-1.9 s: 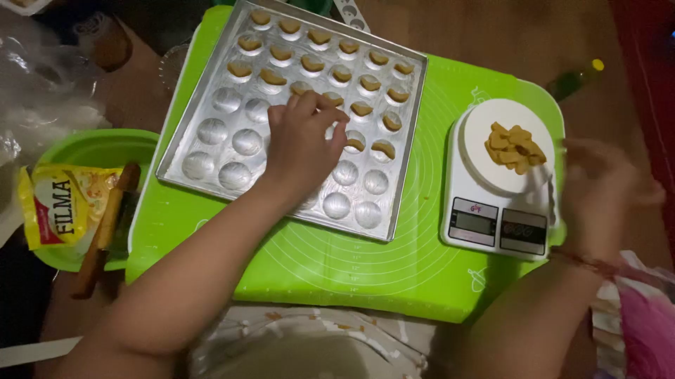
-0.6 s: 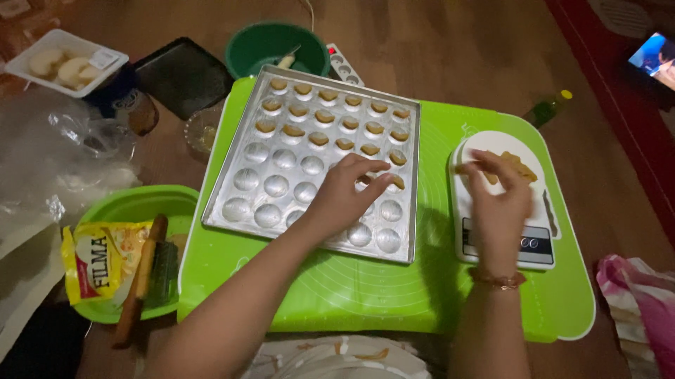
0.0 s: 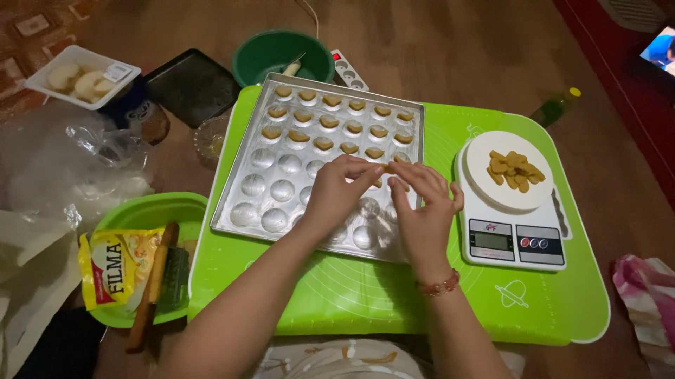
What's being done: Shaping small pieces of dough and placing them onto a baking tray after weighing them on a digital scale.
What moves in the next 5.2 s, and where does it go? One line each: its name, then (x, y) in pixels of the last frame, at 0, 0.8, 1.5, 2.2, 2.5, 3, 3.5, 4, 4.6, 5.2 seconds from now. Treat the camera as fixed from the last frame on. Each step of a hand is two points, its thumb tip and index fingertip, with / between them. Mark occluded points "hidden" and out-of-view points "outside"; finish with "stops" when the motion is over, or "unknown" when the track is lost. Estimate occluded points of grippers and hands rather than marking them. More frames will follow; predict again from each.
small tan dough piece: (386, 168) (387, 180) (378, 174) hidden hidden hidden (383, 181) (390, 185) stops
left hand: (378, 172)/(380, 169) (378, 184)/(380, 188) (377, 181)/(385, 184) (380, 188)/(389, 189) (380, 196)/(383, 201) (381, 198)/(384, 202) (382, 182)/(388, 191) (383, 186)/(384, 193) (380, 183)/(386, 176) (381, 187)/(385, 176)
right hand: (389, 184)/(390, 167) (384, 192)/(383, 170) (381, 184)/(393, 152) (373, 196)/(404, 144) (370, 197)/(406, 143) (373, 199)/(411, 143) (385, 184)/(420, 144) (381, 193)/(417, 146) (378, 195)/(407, 153) (379, 194)/(404, 154)

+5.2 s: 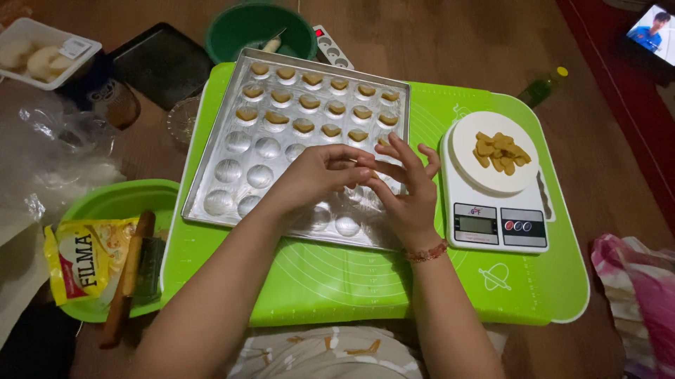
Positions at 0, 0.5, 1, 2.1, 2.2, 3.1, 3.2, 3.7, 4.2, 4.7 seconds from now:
small tan dough piece: (372, 173) (317, 139) (328, 161) (325, 156) (324, 156) (329, 158) (328, 160) hidden hidden hidden
left hand: (366, 174)/(371, 161) (319, 143)/(315, 136) (328, 158)/(327, 154) (320, 160)/(320, 158) (318, 161)/(318, 158) (332, 160)/(326, 157) (324, 141)/(320, 139) (326, 167)/(330, 157) (332, 161)/(340, 149) (334, 168)/(340, 159)
right hand: (364, 181)/(390, 138) (420, 151)/(438, 127) (413, 151)/(427, 128) (327, 159)/(326, 155) (325, 161)/(326, 156) (331, 160)/(332, 155) (343, 152)/(347, 146) (557, 172)/(565, 166) (507, 156)/(509, 145) (489, 155)/(497, 155)

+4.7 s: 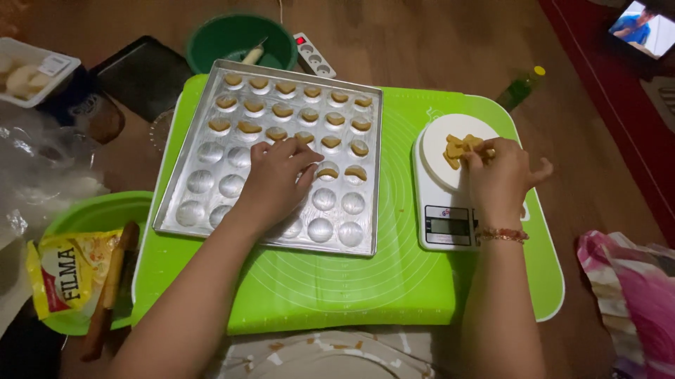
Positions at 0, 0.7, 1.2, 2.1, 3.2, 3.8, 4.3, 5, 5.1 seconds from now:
small tan dough piece: (470, 154) (314, 156) (315, 161) hidden (325, 174) (333, 181) (328, 188) (326, 170) (325, 169)
left hand: (313, 172)/(319, 163) (308, 156)/(315, 152) (311, 159)/(317, 159) (313, 160)/(324, 150) (319, 176)/(321, 149) (325, 177)/(333, 151) (321, 190)/(333, 158) (317, 167)/(322, 147) (316, 166)/(320, 147)
right hand: (472, 153)/(480, 153) (314, 170)/(317, 158) (320, 167)/(322, 154) (319, 165)/(318, 136) (308, 182)/(325, 123) (309, 189)/(324, 127) (310, 196)/(309, 137) (317, 176)/(322, 133) (319, 170)/(323, 132)

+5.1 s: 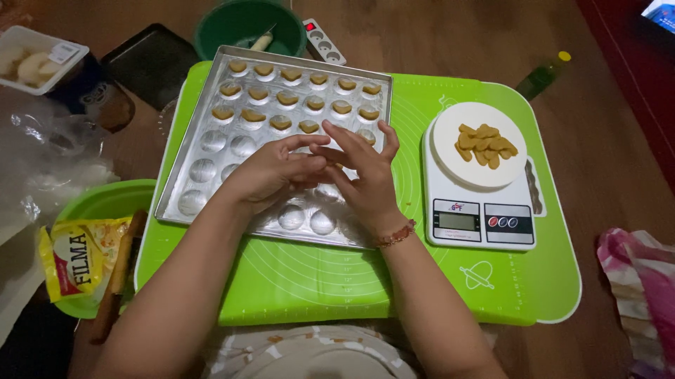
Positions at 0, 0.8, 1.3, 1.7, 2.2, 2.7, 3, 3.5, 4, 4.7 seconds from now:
small tan dough piece: (330, 164) (325, 157) (322, 153) (328, 152) (329, 154) (318, 147) (263, 121) (276, 151) stops
left hand: (320, 161)/(326, 141) (322, 156)/(327, 143) (309, 135)/(321, 138) (319, 151)/(323, 143) (324, 160)/(327, 149) (316, 156)/(315, 142) (262, 128)/(259, 116) (276, 154)/(277, 147) (259, 140)/(266, 122) (275, 149)/(286, 132)
right hand: (323, 166)/(326, 125) (324, 159)/(332, 118) (335, 154)/(339, 116) (323, 157)/(327, 133) (330, 155)/(329, 144) (327, 156)/(328, 132) (342, 150)/(345, 125) (344, 145)/(343, 124) (344, 148)/(340, 125) (344, 146)/(340, 129)

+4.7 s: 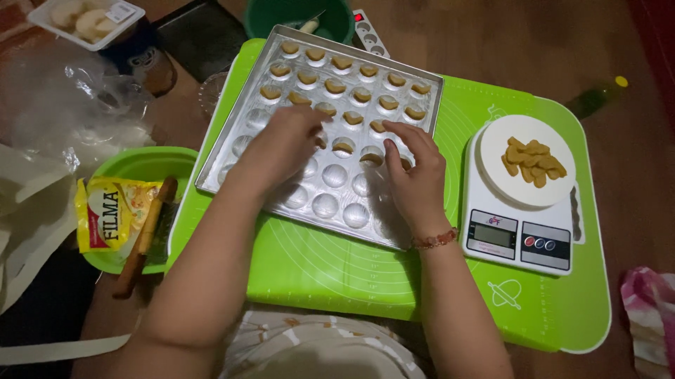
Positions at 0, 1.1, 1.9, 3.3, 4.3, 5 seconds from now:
small tan dough piece: hidden (534, 167) (363, 161) hidden hidden (369, 157)
left hand: (315, 136)/(328, 120) (322, 134)/(329, 123) (359, 156)/(364, 151) (365, 162)/(369, 136) (370, 172)/(376, 146) (362, 141)/(377, 141)
right hand: (387, 143)/(385, 125) (542, 176)/(545, 155) (367, 165)/(365, 150) (352, 181)/(401, 118) (341, 204)/(394, 116) (377, 161)/(405, 126)

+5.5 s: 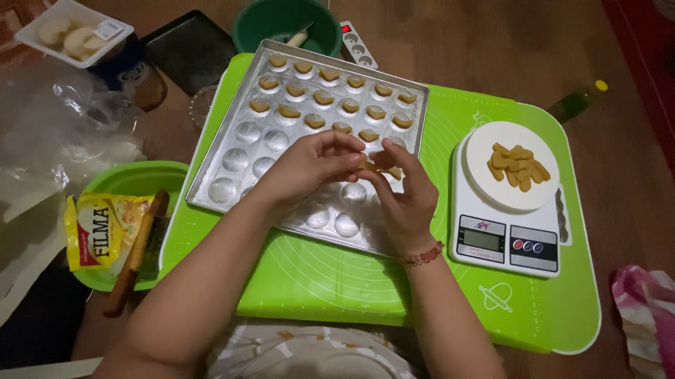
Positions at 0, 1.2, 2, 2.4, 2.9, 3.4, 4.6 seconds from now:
small tan dough piece: (367, 165) (364, 161) (362, 161) (366, 160) (266, 131) (279, 142) (278, 134)
left hand: (358, 158)/(363, 151) (362, 173)/(367, 157) (350, 145)/(361, 147) (359, 159)/(365, 148) (267, 127)/(268, 122) (278, 137)/(282, 134) (276, 107)/(279, 100)
right hand: (365, 171)/(388, 139) (366, 169)/(383, 141) (369, 168)/(390, 139) (370, 169)/(394, 137) (372, 164)/(400, 130) (373, 163)/(398, 132) (556, 196)/(561, 186)

